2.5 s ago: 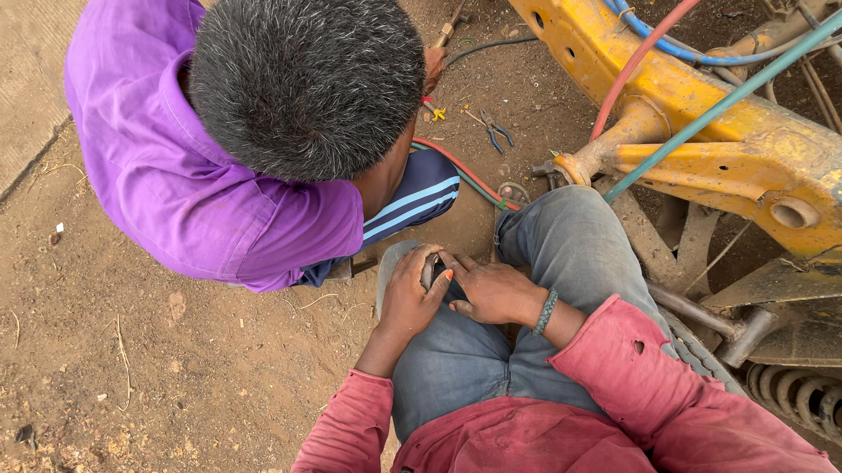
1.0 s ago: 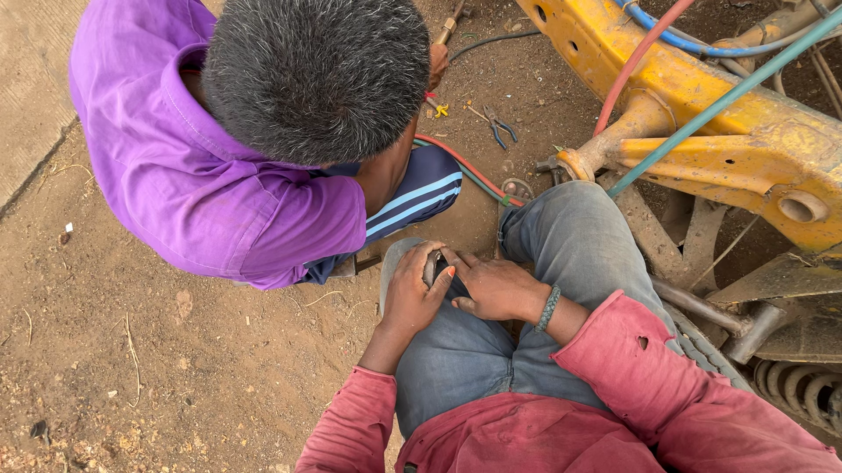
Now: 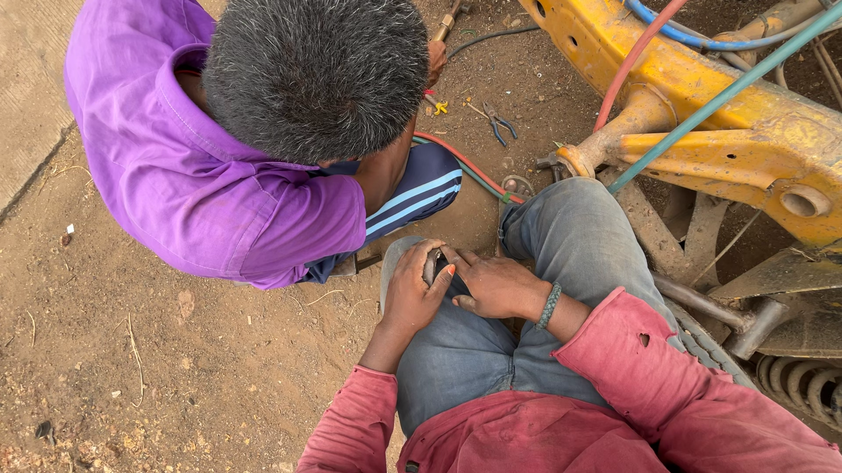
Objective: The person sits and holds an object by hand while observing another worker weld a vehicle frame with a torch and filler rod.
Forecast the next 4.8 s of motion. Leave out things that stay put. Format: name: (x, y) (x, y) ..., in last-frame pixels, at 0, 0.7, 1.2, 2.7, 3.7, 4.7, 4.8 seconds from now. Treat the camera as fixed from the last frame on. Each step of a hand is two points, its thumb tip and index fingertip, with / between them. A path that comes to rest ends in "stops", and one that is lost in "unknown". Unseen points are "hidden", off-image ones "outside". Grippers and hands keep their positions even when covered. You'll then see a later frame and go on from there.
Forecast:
right hand: (456, 304)/(452, 245) (452, 302)/(448, 242) (455, 244)/(450, 234) (431, 246)/(413, 251) stops

